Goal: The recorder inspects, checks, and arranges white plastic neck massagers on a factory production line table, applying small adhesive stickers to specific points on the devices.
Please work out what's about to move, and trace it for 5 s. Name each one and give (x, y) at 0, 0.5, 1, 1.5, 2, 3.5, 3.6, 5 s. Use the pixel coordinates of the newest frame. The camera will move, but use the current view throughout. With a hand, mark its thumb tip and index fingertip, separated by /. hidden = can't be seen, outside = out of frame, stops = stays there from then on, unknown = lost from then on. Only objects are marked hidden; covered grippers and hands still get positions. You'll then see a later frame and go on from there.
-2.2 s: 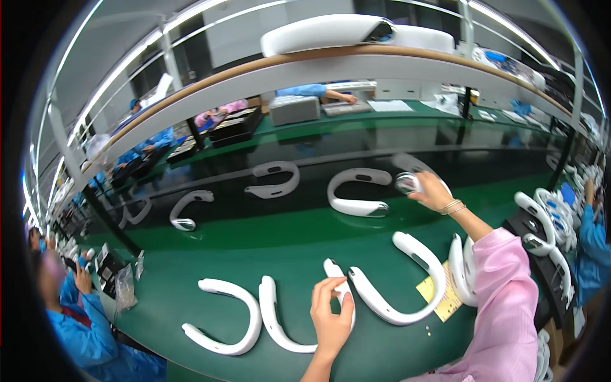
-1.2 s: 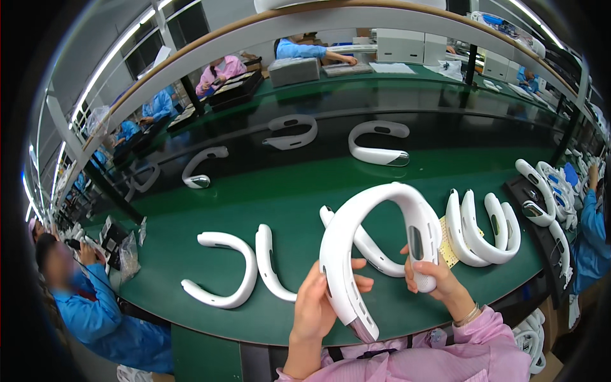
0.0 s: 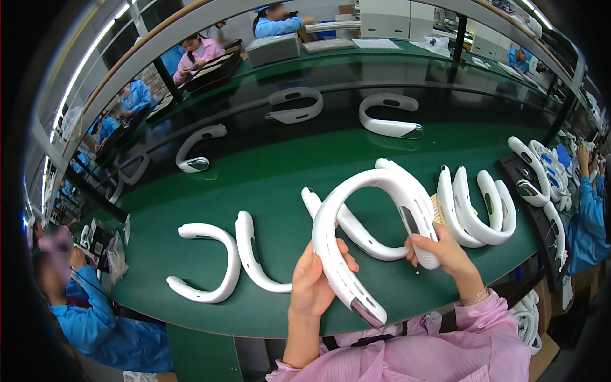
white U-shaped neck massager: (370, 229) (363, 213) (206, 239) (165, 248) stops
white U-shaped neck massager: (297, 105) (297, 105) (297, 105) (297, 105) (341, 95) (382, 243) (383, 243) (384, 239)
left hand: (313, 254)/(333, 225) (345, 271)/(334, 229) (179, 272)/(183, 259) (237, 253)/(235, 243) (274, 247)/(273, 243) (305, 270)/(332, 248) (304, 269)/(332, 247) (348, 255)/(364, 238)
right hand: (413, 237)/(411, 223) (366, 297)/(382, 246) (395, 264)/(387, 242) (373, 160)/(369, 149) (357, 114)/(358, 96) (414, 242)/(401, 235) (414, 242)/(402, 235) (400, 236)/(383, 238)

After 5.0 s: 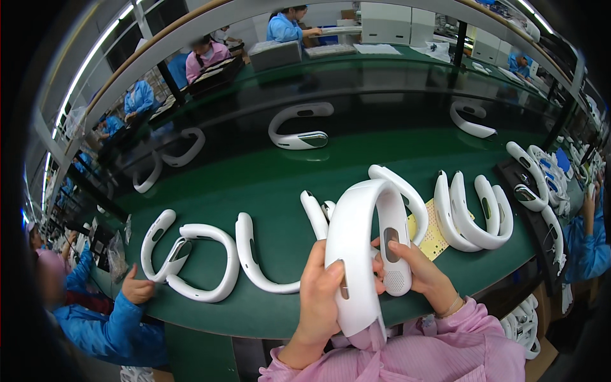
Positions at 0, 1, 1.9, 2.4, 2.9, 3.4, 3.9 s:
white U-shaped neck massager: (363, 244) (381, 243) (343, 212) (311, 204) (282, 183) (311, 129) (311, 129)
white U-shaped neck massager: (298, 126) (298, 126) (298, 126) (298, 126) (298, 126) (378, 115) (310, 193)
left hand: (334, 259)/(351, 243) (325, 318)/(305, 242) (251, 238)/(282, 219) (290, 233)/(285, 216) (247, 217)/(250, 206) (271, 227)/(273, 215) (332, 243)/(325, 207)
right hand: (390, 242)/(375, 243) (411, 242)/(423, 215) (387, 202)/(383, 195) (385, 256)/(374, 246) (333, 244)/(335, 233) (390, 143)/(394, 125) (346, 278)/(355, 235)

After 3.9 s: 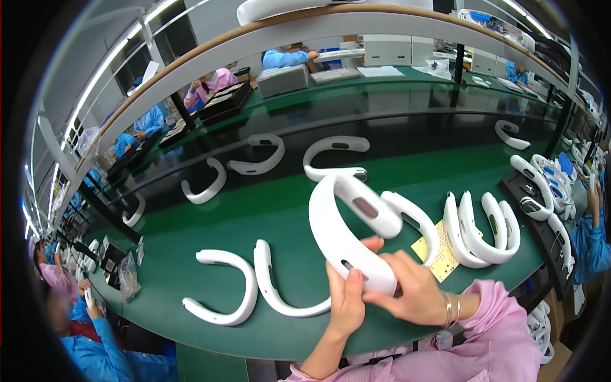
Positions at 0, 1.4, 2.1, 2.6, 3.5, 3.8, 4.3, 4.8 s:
white U-shaped neck massager: (348, 229) (367, 279) (408, 257) (442, 264) (449, 233) (404, 224) (381, 140) (409, 141)
white U-shaped neck massager: (259, 155) (259, 155) (259, 155) (259, 155) (259, 155) (259, 155) (259, 155) (341, 122)
left hand: (356, 269)/(346, 235) (320, 271)/(350, 255) (290, 272)/(305, 255) (322, 263)/(330, 254) (289, 254)/(323, 258) (288, 251)/(317, 248) (310, 269)/(315, 257) (307, 272)/(311, 262)
right hand: (367, 300)/(374, 260) (418, 245)/(395, 253) (433, 256)/(419, 232) (424, 284)/(418, 246) (426, 206)/(404, 225) (395, 223)/(393, 218) (388, 173)/(393, 188) (356, 146)/(360, 140)

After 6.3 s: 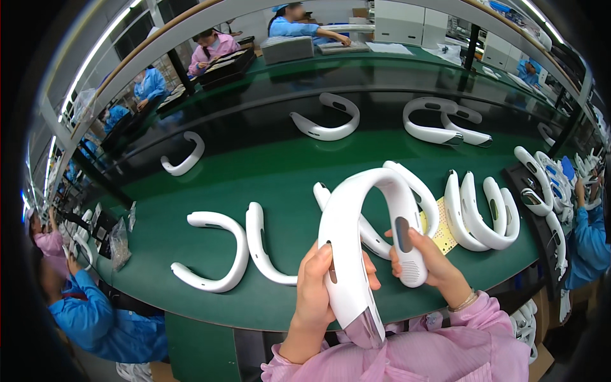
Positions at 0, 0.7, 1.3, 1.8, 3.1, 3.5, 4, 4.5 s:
white U-shaped neck massager: (365, 239) (374, 236) (383, 226) (419, 224) (356, 179) (351, 195) (330, 190) (362, 114)
left hand: (319, 244)/(357, 237) (330, 249)/(361, 241) (306, 227)/(311, 215) (310, 242)/(329, 223) (318, 229)/(304, 206) (313, 220)/(307, 198) (297, 213)/(292, 197) (305, 217)/(305, 205)
right hand: (412, 227)/(389, 235) (409, 228)/(384, 234) (427, 262)/(405, 220) (419, 224)/(417, 196) (436, 191)/(386, 216) (396, 281)/(385, 256) (386, 263)/(373, 249) (360, 135)/(360, 121)

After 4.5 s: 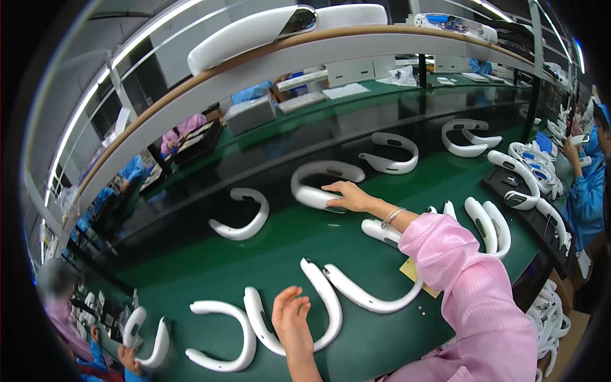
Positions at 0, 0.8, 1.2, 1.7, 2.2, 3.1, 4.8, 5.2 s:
white U-shaped neck massager: (323, 185) (327, 210) stops
white U-shaped neck massager: (391, 153) (347, 250) (327, 295) (342, 297) (346, 293) (323, 284) (336, 304) (340, 301)
left hand: (291, 301)/(290, 289) (357, 309)/(333, 281) (287, 373)/(307, 333) (280, 331)/(306, 314) (287, 319)/(311, 302) (303, 319)/(318, 297) (278, 261)/(294, 268) (283, 259)/(303, 266)
right hand: (328, 203)/(324, 189) (377, 287)/(364, 266) (398, 286)/(386, 243) (411, 273)/(388, 283) (410, 266)/(388, 285) (365, 350)/(361, 315) (367, 291)/(329, 328) (371, 334)/(337, 327)

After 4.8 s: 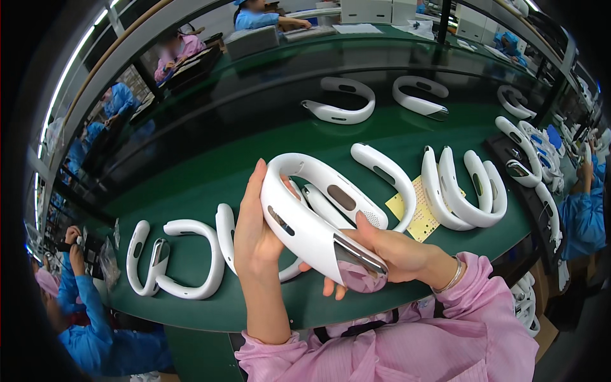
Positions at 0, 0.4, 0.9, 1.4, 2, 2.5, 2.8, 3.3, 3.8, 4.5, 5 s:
white U-shaped neck massager: (320, 220) (325, 215) (338, 203) (320, 213) (321, 217) stops
left hand: (261, 163)/(277, 172) (266, 159)/(287, 170) (281, 147)/(304, 154) (276, 199)/(289, 181) (269, 203)/(286, 184) (271, 204)/(288, 184) (268, 203)/(289, 183) (268, 204)/(288, 184) (267, 204)/(288, 185) (266, 204)/(288, 185) (268, 208)/(284, 188)
right hand: (358, 210)/(307, 249) (356, 262)/(316, 248) (384, 258)/(330, 227) (416, 254)/(424, 229) (447, 270)/(450, 257) (435, 268)/(441, 251) (438, 266)/(443, 256) (439, 265)/(444, 259) (439, 268)/(444, 262) (443, 263)/(445, 258) (448, 258)/(449, 254)

